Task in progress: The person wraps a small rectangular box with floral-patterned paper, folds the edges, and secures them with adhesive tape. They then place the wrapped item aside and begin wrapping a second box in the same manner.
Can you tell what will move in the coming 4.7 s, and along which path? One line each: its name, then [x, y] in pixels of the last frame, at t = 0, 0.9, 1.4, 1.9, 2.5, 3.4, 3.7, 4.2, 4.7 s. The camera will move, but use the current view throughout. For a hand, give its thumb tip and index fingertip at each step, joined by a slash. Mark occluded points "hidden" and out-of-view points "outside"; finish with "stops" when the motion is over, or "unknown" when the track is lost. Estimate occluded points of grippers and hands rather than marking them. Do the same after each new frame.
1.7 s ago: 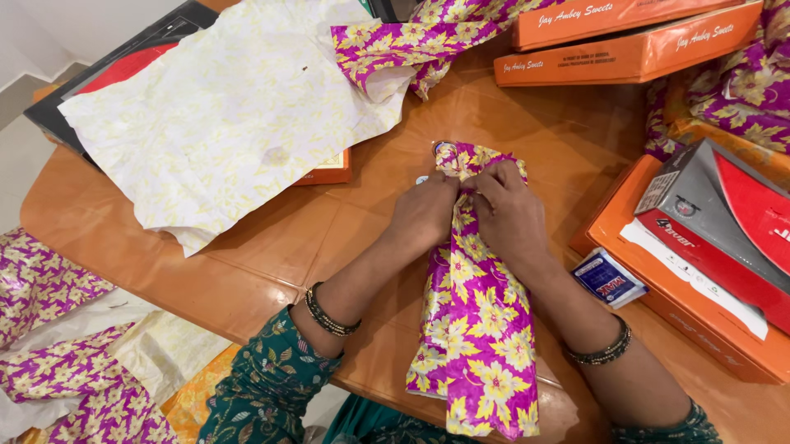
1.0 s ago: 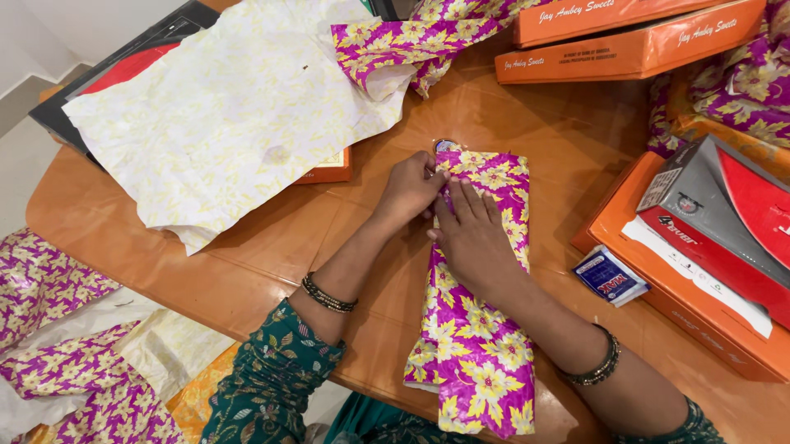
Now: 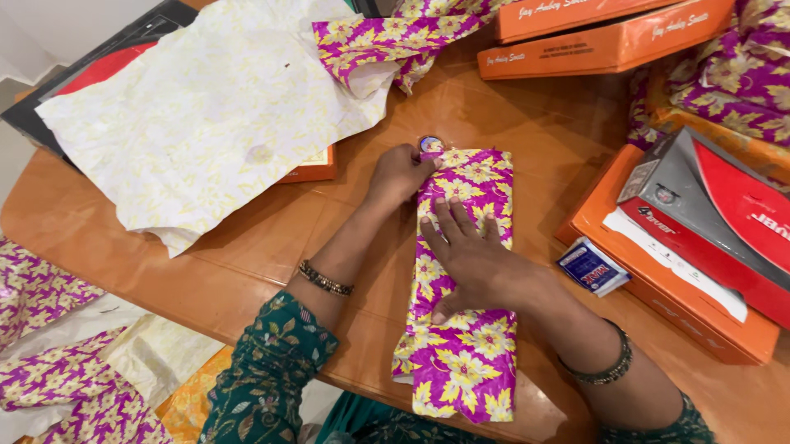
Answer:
box wrapped in purple floral paper: [462, 284] [461, 288] [460, 289] [462, 291] [462, 296] [464, 303] [462, 302] [490, 328] [515, 359]
left hand: [439, 162]/[421, 165] [449, 183]/[439, 182] [454, 185]/[440, 181] [452, 184]/[444, 177] [455, 183]/[452, 178] [454, 208]/[450, 207] [458, 192]/[447, 176] [447, 215]/[449, 209] [495, 287]/[495, 279]
right hand: [437, 328]/[427, 220] [477, 192]/[477, 179] [486, 181]/[499, 171] [479, 183]/[485, 163] [489, 193]/[485, 184] [500, 225]/[472, 207] [491, 235]/[477, 216] [488, 264]/[470, 239] [521, 295]/[526, 300]

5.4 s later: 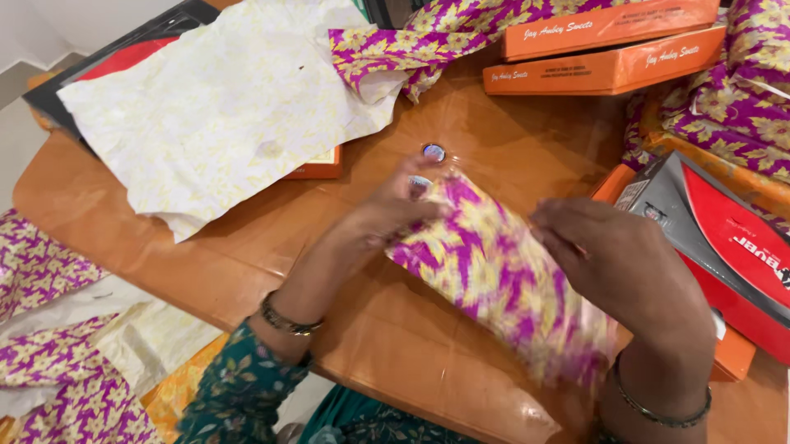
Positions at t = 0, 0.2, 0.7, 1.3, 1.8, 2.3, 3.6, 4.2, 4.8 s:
box wrapped in purple floral paper: [504, 274] [460, 205] [475, 234] [472, 260] [467, 251] [469, 245] [460, 257] [463, 282] [457, 281]
left hand: [442, 215]/[438, 169] [406, 225]/[385, 185] [432, 294]/[398, 261] [398, 397]/[437, 331] [407, 331]/[415, 327] [423, 334]/[430, 327] [445, 338]/[456, 322] [450, 352]/[468, 287] [435, 356]/[468, 239]
right hand: [536, 234]/[538, 218] [446, 260]/[450, 206] [450, 315]/[431, 266] [469, 296]/[440, 281] [495, 372]/[479, 343] [465, 354]/[465, 343] [465, 363]/[456, 346] [432, 218]/[449, 207] [485, 204]/[508, 204]

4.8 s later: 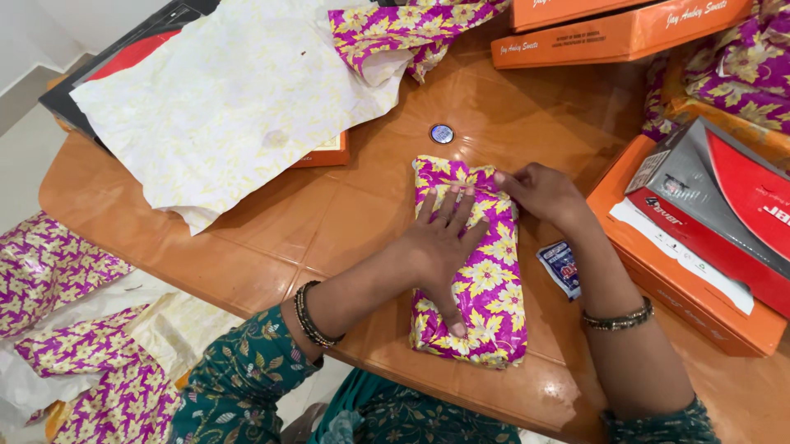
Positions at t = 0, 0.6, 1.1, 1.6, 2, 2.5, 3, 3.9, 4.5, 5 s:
right hand: [498, 181]/[522, 179] [508, 186]/[504, 180] [506, 186]/[506, 175] [508, 183]/[515, 178] [513, 172]/[514, 167] [510, 180]/[510, 172] [506, 171]/[508, 183] [497, 185]/[502, 182] [480, 265]/[482, 185] [481, 312]/[473, 192]

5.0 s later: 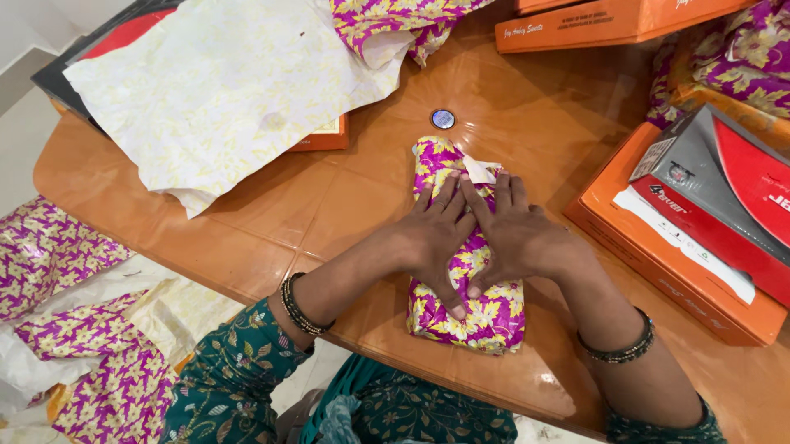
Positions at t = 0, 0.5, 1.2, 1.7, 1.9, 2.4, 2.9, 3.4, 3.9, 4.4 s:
box wrapped in purple floral paper: [467, 249] [464, 259] [471, 259] [473, 265] [473, 262] [473, 262] [477, 264] [476, 259] [469, 266] [469, 266]
small blue and white packet: [564, 260] [564, 260] [564, 260] [551, 249] [546, 243] [547, 233] [458, 146] [470, 145] [445, 165] [448, 168]
left hand: [453, 322]/[477, 204] [436, 178]/[409, 165] [467, 222]/[465, 203] [466, 249]/[473, 225] [469, 250]/[476, 224] [470, 253]/[480, 223] [465, 241]/[473, 226] [469, 227]/[471, 217] [449, 167]/[436, 173] [432, 168]/[451, 143]
right hand: [477, 300]/[471, 179] [475, 305]/[468, 187] [564, 250]/[588, 238] [557, 277]/[569, 235] [558, 269]/[570, 237] [566, 243]/[580, 250] [466, 161]/[470, 152] [483, 154]/[481, 144] [475, 159]/[474, 148] [477, 155]/[485, 138]

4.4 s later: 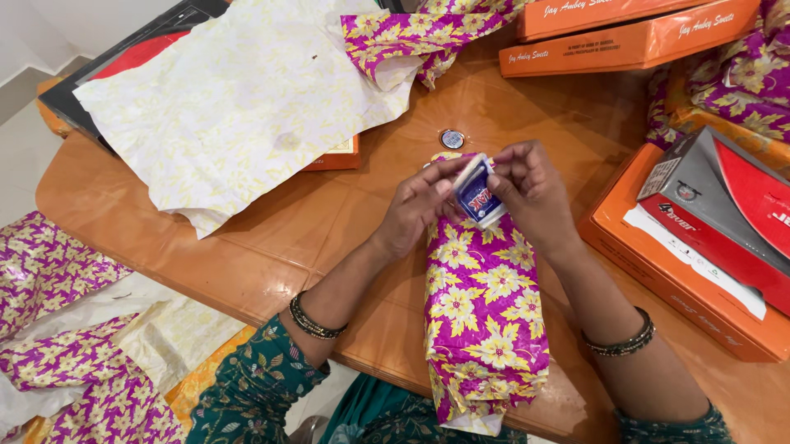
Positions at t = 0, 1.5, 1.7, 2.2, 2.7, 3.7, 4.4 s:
small blue and white packet: [479, 191] [481, 210] [451, 180] [452, 221] [453, 233] [429, 194] [391, 168]
left hand: [448, 189]/[465, 166] [454, 197]/[481, 187] [453, 187]/[455, 184] [457, 226]/[461, 215] [449, 245]/[453, 227] [431, 204]/[426, 195] [487, 259]/[478, 194]
right hand: [490, 177]/[499, 162] [491, 190]/[493, 181] [500, 179]/[483, 172] [492, 190]/[475, 173] [511, 218]/[471, 190] [575, 213]/[544, 195] [537, 228]/[531, 206]

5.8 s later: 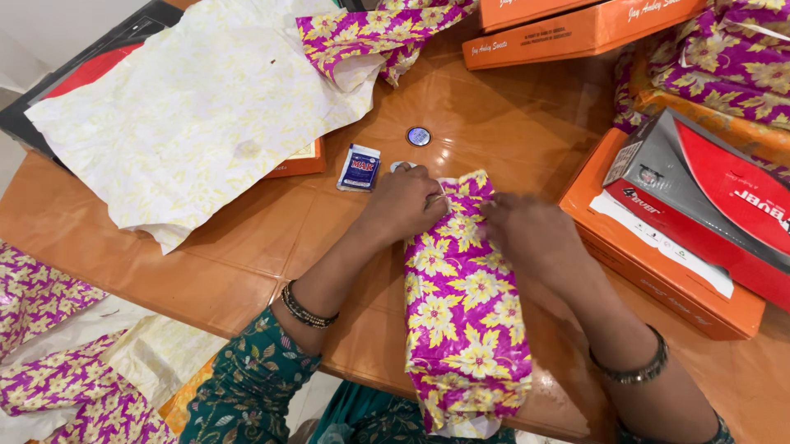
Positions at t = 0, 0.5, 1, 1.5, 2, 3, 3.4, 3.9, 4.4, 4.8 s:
box wrapped in purple floral paper: [464, 290] [465, 287] [466, 296] [457, 304] [456, 303] [457, 257] [456, 257] [456, 252] [455, 253] [461, 257]
left hand: [443, 202]/[431, 199] [445, 200]/[431, 194] [452, 206]/[445, 184] [451, 208]/[478, 195] [477, 263]/[476, 201] [490, 221]/[480, 171] [489, 222]/[478, 171] [491, 224]/[481, 172] [490, 224]/[478, 176] [493, 226]/[486, 179]
right hand: [484, 235]/[491, 208] [478, 184]/[479, 188] [483, 188]/[480, 182] [490, 239]/[472, 221] [506, 360]/[474, 334] [468, 337]/[459, 322] [453, 351]/[422, 324] [445, 330]/[449, 323] [452, 326]/[454, 317] [437, 349]/[441, 301]

